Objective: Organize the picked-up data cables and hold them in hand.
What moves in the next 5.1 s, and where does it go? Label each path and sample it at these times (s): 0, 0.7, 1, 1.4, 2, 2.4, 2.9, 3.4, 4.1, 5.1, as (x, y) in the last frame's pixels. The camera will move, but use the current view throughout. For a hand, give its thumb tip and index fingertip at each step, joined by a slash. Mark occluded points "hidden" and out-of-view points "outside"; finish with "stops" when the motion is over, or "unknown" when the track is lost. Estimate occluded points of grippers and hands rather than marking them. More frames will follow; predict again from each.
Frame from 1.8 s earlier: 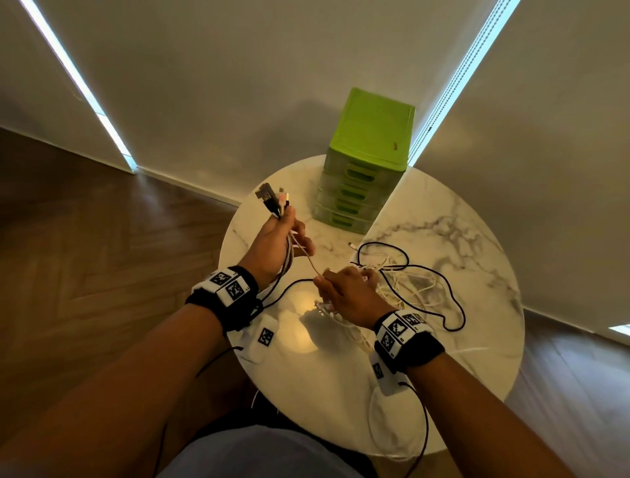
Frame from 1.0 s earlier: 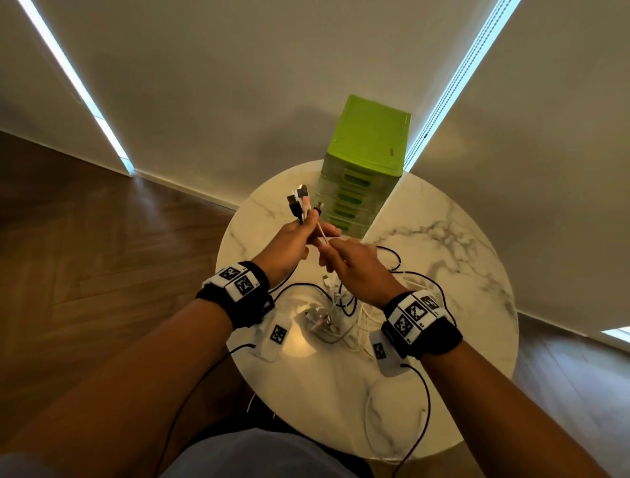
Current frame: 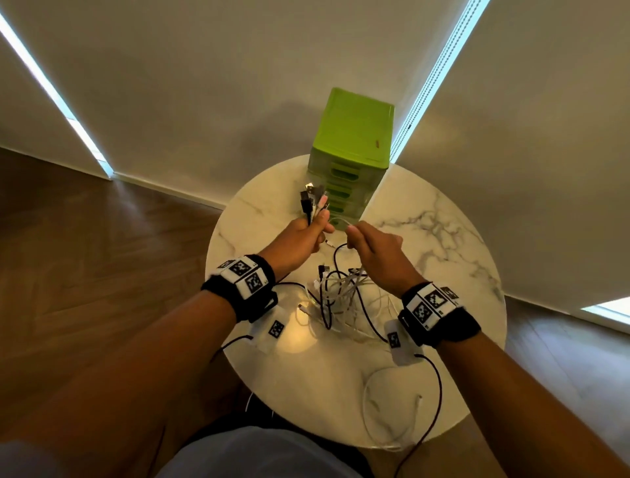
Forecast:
bundle of data cables: (313, 215) (279, 178) (244, 157) (291, 197) (151, 222) (118, 255) (94, 258) (103, 253) (186, 240) (230, 235)
left hand: (327, 209)/(336, 226) (293, 179)/(302, 185) (259, 150)/(268, 152) (313, 193)/(313, 190) (184, 210)/(181, 219) (155, 242)/(157, 255) (117, 225)/(113, 262) (113, 208)/(123, 243) (190, 204)/(137, 169) (201, 267)/(196, 266)
right hand: (351, 228)/(348, 244) (365, 261)/(368, 278) (382, 256)/(387, 273) (351, 239)/(344, 237) (215, 321)/(218, 320) (161, 281)/(160, 289) (178, 293)/(170, 259) (187, 339)/(176, 336) (191, 262)/(185, 267) (216, 249)/(192, 278)

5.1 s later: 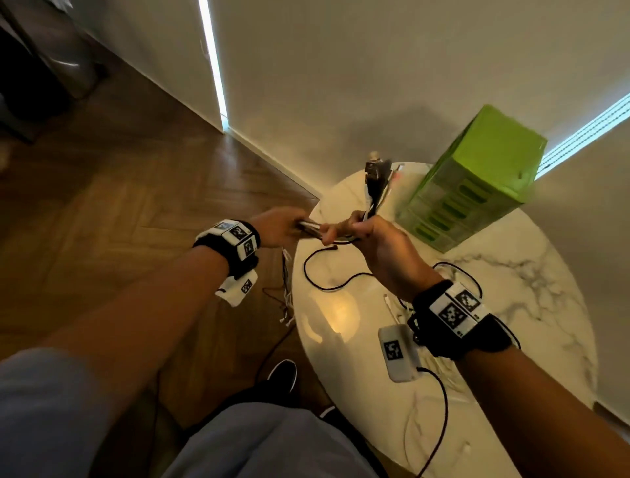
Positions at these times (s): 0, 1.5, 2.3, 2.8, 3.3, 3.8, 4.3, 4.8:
bundle of data cables: (359, 217) (425, 230) (436, 248) (437, 246) (443, 229) (429, 220) (454, 236) (437, 219)
white data cable: hidden (463, 324) (438, 324) (480, 289) (472, 285) (466, 269) (484, 275) (463, 292)
left hand: (313, 235)/(306, 233) (441, 226)/(427, 241) (444, 250)/(434, 263) (461, 248)/(449, 257) (458, 236)/(460, 209) (445, 226)/(441, 218) (478, 239)/(466, 247) (451, 220)/(454, 233)
right hand: (357, 225)/(337, 243) (381, 298)/(393, 275) (432, 314)/(434, 310) (464, 270)/(466, 268) (451, 290)/(442, 290) (449, 271)/(437, 267) (468, 256)/(457, 262) (430, 290)/(425, 306)

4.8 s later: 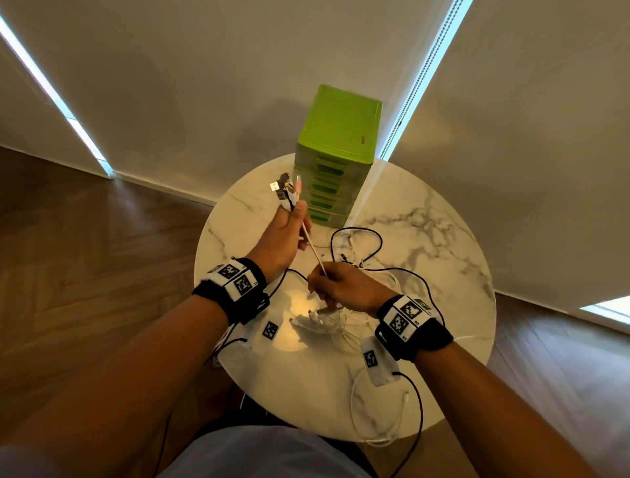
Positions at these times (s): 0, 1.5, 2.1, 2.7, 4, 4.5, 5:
bundle of data cables: (290, 205) (268, 176) (300, 208) (227, 166) (252, 177) (336, 221) (442, 251)
white data cable: (321, 266) (325, 224) (312, 254) (296, 228) (313, 228) (355, 256) (473, 317)
left hand: (301, 202)/(311, 213) (281, 169)/(287, 191) (312, 209)/(308, 229) (243, 160)/(251, 170) (279, 174)/(283, 154) (359, 228)/(359, 204) (463, 268)/(459, 268)
right hand: (309, 272)/(311, 288) (338, 245)/(341, 268) (312, 263)/(317, 274) (344, 260)/(346, 273) (342, 273)/(341, 273) (336, 262)/(339, 236) (456, 304)/(455, 305)

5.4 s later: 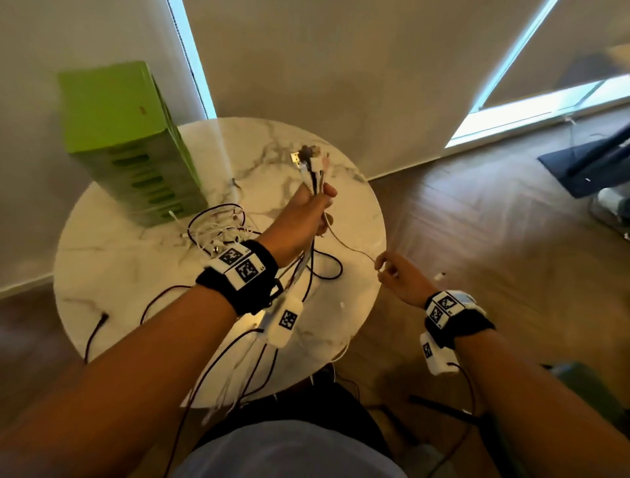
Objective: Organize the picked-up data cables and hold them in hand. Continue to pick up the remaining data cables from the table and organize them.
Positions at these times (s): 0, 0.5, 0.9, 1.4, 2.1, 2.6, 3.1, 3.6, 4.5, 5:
bundle of data cables: (313, 192) (358, 215) (365, 219) (332, 215) (309, 225) (321, 235) (258, 231) (190, 239) outside (19, 284)
white data cable: (358, 252) (370, 296) (379, 287) (390, 262) (377, 231) hidden hidden hidden hidden hidden
left hand: (324, 197)/(332, 195) (370, 218)/(372, 214) (388, 225)/(380, 223) (346, 192)/(341, 212) (315, 185)/(327, 206) (339, 200)/(342, 228) (273, 185)/(234, 137) (159, 191)/(108, 157) (37, 343)/(11, 355) (40, 341)/(59, 319)
right hand: (382, 273)/(375, 271) (379, 315)/(385, 304) (362, 263)/(361, 243) (401, 288)/(399, 269) (383, 228)/(377, 241) (321, 276)/(315, 244) (254, 250)/(255, 250) (184, 244)/(196, 245) outside (1, 298)/(6, 300)

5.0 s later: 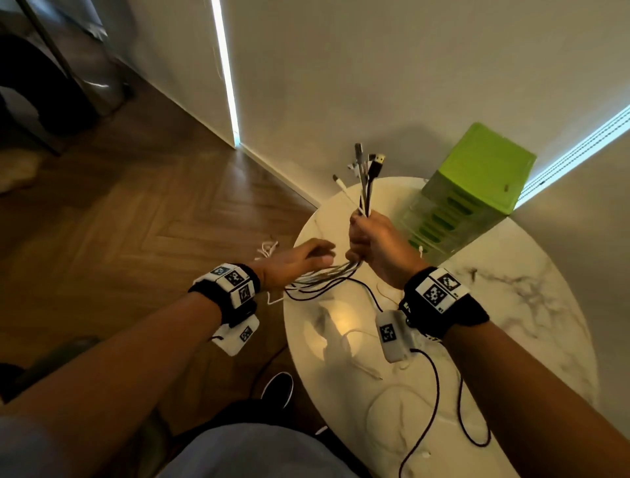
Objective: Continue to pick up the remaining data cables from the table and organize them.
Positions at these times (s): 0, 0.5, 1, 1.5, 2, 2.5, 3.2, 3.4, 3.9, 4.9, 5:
bundle of data cables: (362, 222) (361, 252) (405, 271) (474, 355) (475, 351) (481, 322) (489, 310) (471, 287) (463, 272) (460, 230) (452, 228)
thin white data cable: (372, 419) (372, 419) (364, 419) (356, 418) (419, 394) (417, 331) (429, 317) (417, 312) (445, 287) (417, 276) (417, 277)
left hand: (337, 259)/(334, 246) (395, 226)/(378, 256) (435, 260)/(416, 275) (497, 363)/(473, 368) (501, 360)/(488, 367) (509, 322)/(495, 333) (508, 310)/(501, 330) (494, 268)/(489, 296) (480, 271)/(476, 298) (483, 206)/(481, 228) (477, 213)/(473, 236)
right hand: (352, 221)/(356, 226) (310, 289)/(315, 295) (360, 327)/(369, 299) (408, 447)/outside (481, 395)/(481, 406) (484, 371)/(457, 378) (492, 345)/(472, 356) (473, 362)/(455, 394) (492, 330)/(478, 351) (470, 331)/(453, 342) (481, 318)/(468, 331)

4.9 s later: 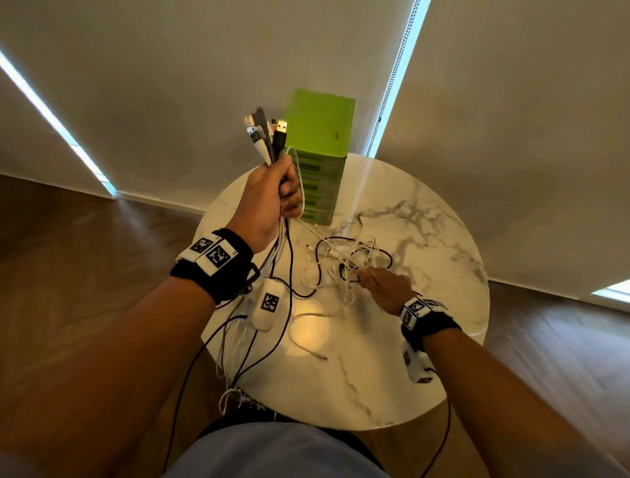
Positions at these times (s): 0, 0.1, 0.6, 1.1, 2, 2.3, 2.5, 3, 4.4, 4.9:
bundle of data cables: (278, 187) (273, 189) (308, 217) (283, 189) (470, 308) (481, 325) (472, 317) (481, 328) (495, 308) (497, 292)
thin white data cable: (325, 241) (325, 242) (323, 242) (325, 220) (478, 339) (512, 367) (477, 388) (484, 393) hidden hidden
left hand: (288, 159)/(290, 179) (288, 168)/(290, 188) (333, 206)/(331, 218) (293, 172)/(301, 185) (499, 314)/(514, 300) (518, 337)/(519, 337) (488, 324)/(512, 321) (518, 315)/(516, 329) (524, 285)/(517, 312) (538, 276)/(527, 297)
right hand: (355, 268)/(354, 283) (361, 252)/(361, 268) (335, 214)/(334, 247) (360, 251)/(361, 278) (460, 353)/(457, 350) (517, 384)/(495, 394) (511, 411)/(497, 430) (512, 349)/(514, 327) (446, 356)/(451, 319) (492, 332)/(505, 352)

